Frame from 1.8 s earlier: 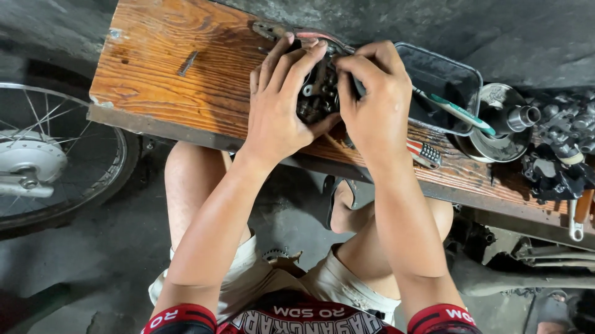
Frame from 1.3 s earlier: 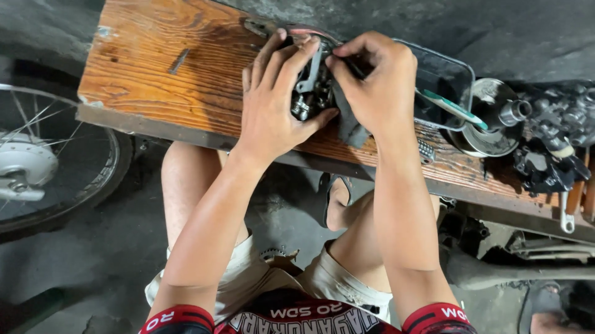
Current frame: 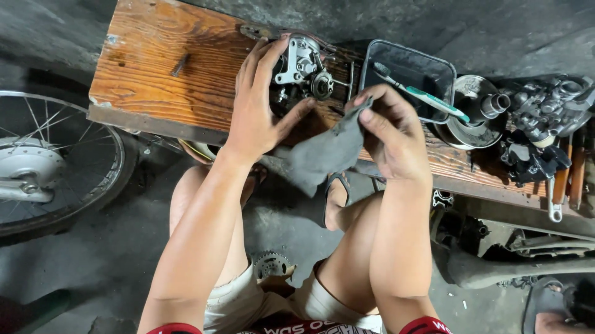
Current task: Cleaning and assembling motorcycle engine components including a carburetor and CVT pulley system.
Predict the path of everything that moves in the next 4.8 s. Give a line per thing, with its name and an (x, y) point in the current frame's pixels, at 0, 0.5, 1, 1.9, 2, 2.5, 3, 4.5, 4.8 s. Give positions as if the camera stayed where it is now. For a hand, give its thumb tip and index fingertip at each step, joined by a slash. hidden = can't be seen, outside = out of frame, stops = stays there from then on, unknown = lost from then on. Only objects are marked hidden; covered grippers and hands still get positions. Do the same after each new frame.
silver carburetor: (299, 72) (290, 72) (290, 72) (288, 70) (291, 70) (289, 68) (285, 66) (292, 75) (294, 79)
gray cloth rag: (325, 151) (317, 155) (312, 144) (342, 166) (344, 164) (347, 162) (349, 124) (381, 106) (396, 73)
left hand: (315, 103)/(284, 43) (310, 155)/(303, 144) (293, 135)/(298, 115) (290, 111)/(268, 28) (284, 105)/(268, 37) (285, 114)/(270, 33) (282, 101)/(260, 31) (284, 87)/(270, 63) (282, 91)/(268, 59)
right hand: (363, 116)/(362, 103) (351, 125)/(357, 111) (312, 151)/(315, 141) (357, 148)/(352, 135) (360, 146)/(355, 133) (364, 142)/(358, 130) (372, 119)/(363, 88) (406, 103)/(405, 97) (413, 93)/(412, 74)

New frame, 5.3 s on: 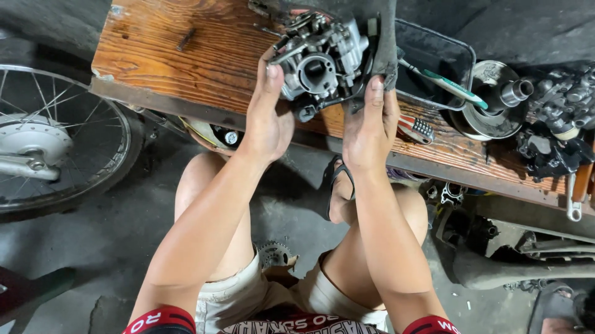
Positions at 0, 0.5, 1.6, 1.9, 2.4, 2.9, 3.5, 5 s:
silver carburetor: (318, 61) (297, 43) (285, 42) (289, 43) (300, 53) (289, 50) (297, 55) (304, 77)
gray cloth rag: (381, 51) (334, 80) (361, 109) (347, 82) (335, 109) (359, 80) (339, 91) (374, 52)
left hand: (271, 69)/(289, 44) (252, 62)/(282, 38) (261, 72)/(247, 34) (279, 77)/(248, 36) (309, 101)/(263, 48) (313, 97)/(269, 63) (310, 100)/(283, 79) (331, 130)/(268, 35)
right hand: (378, 89)/(371, 73) (334, 97)/(322, 106) (407, 108)/(397, 102) (362, 101)/(360, 80) (330, 106)/(328, 82) (361, 112)/(360, 89) (340, 113)/(331, 103) (378, 91)/(375, 61)

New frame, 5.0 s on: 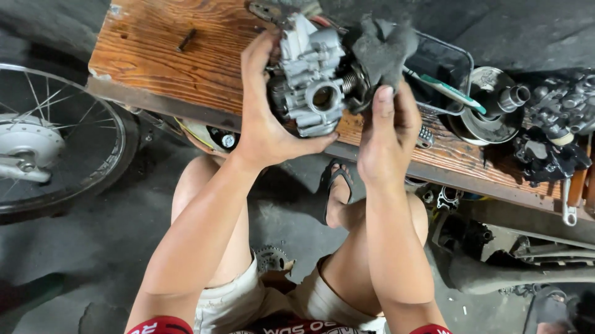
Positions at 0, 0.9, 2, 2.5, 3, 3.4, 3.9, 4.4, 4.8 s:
silver carburetor: (309, 79) (308, 71) (290, 66) (305, 69) (325, 83) (313, 68) (288, 61) (291, 63) (217, 40)
gray cloth rag: (379, 56) (355, 98) (363, 95) (328, 97) (346, 119) (372, 104) (337, 125) (346, 126) (301, 143)
left hand: (333, 132)/(275, 36) (293, 84)/(287, 54) (312, 84)/(251, 46) (326, 102)/(276, 56) (329, 99)/(307, 73) (339, 95)/(283, 51) (332, 86)/(249, 38) (320, 97)/(250, 35) (261, 82)/(155, 11)
right hand: (383, 95)/(379, 65) (327, 115)/(335, 95) (372, 102)/(390, 89) (330, 121)/(320, 102) (352, 101)/(360, 99) (398, 97)/(405, 86) (343, 110)/(349, 101) (360, 92)/(358, 89) (278, 101)/(269, 71)

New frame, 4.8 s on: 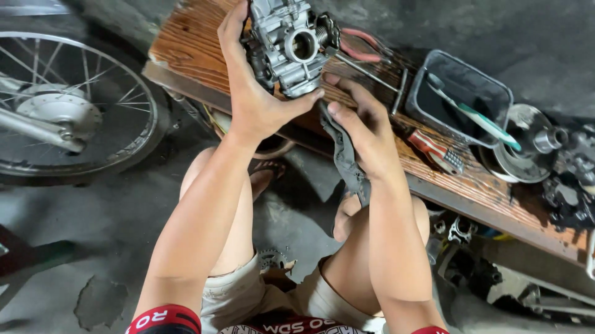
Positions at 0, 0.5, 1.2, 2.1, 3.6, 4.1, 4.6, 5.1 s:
silver carburetor: (290, 45) outside outside outside stops
gray cloth rag: (346, 153) (294, 141) (301, 132) (336, 134) (310, 32) (318, 13) (305, 19) outside
red and white screwdriver: (428, 148) (428, 148) (428, 148) (428, 148) (428, 148) (428, 148) (435, 150) (403, 111)
left hand: (318, 89)/(244, 10) (255, 15)/outside (272, 6)/outside outside (313, 50)/(334, 8) (358, 56)/(351, 6) (332, 31)/(343, 0) (388, 89)/(397, 82)
right hand: (334, 110)/(328, 80) (260, 105)/(248, 81) (270, 93)/(257, 79) (327, 106)/(313, 75) (333, 97)/(330, 64) (435, 140)/(443, 124) (434, 165)/(449, 144) (400, 126)/(418, 109)

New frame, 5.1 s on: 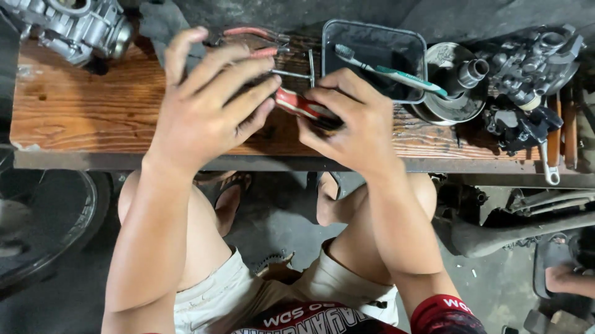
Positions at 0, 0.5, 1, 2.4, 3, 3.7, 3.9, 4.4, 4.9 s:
red and white screwdriver: (294, 102) (247, 22) (282, 11) (275, 27) stops
metal CVT pulley: (454, 83) (454, 83) (466, 78) (451, 87) (448, 96) (457, 97) (464, 95) (472, 84) (471, 79)
black pulley sleeve collar: (459, 78) (473, 77) (486, 76) (479, 85) (476, 94) (491, 96) (499, 93) (509, 83) (507, 76)
left hand: (270, 86)/(272, 76) (230, 34)/(232, 14) (265, 28)/(269, 3) (425, 107)/(448, 89) (425, 97)/(425, 96) (422, 91)/(422, 87) (423, 91)/(423, 87) (423, 96)/(418, 96) (409, 105)/(415, 100)
right hand: (302, 116)/(308, 94) (423, 53)/(429, 36) (508, 68)/(520, 60) (484, 83)/(499, 78) (482, 96)/(499, 91) (513, 97)/(522, 94) (527, 94)/(530, 92) (541, 85)/(537, 82) (538, 80)/(532, 76)

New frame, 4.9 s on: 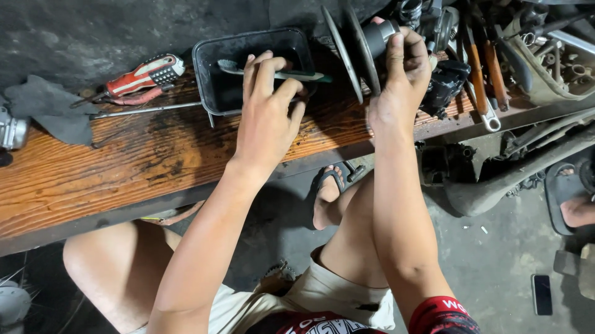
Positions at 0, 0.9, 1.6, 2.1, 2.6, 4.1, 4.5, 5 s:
metal CVT pulley: (359, 51) (374, 45) (251, 82) (138, 136) (135, 156) (155, 158) (158, 157) (156, 164)
black pulley sleeve collar: (372, 43) (390, 39) (273, 75) (132, 135) (137, 151) (157, 155) (157, 154) (144, 135)
left hand: (298, 101)/(298, 96) (306, 105)/(300, 92) (240, 171)/(177, 66) (92, 156)/(129, 110) (101, 153)/(80, 123) (128, 152)/(136, 140) (135, 150)/(137, 137) (116, 158)/(119, 124)
right hand: (396, 38)/(392, 35) (418, 50)/(415, 40) (311, 85)/(317, 64) (157, 134)/(165, 120) (150, 152)/(146, 142) (168, 170)/(143, 126) (165, 172)/(142, 132) (152, 153)/(146, 106)

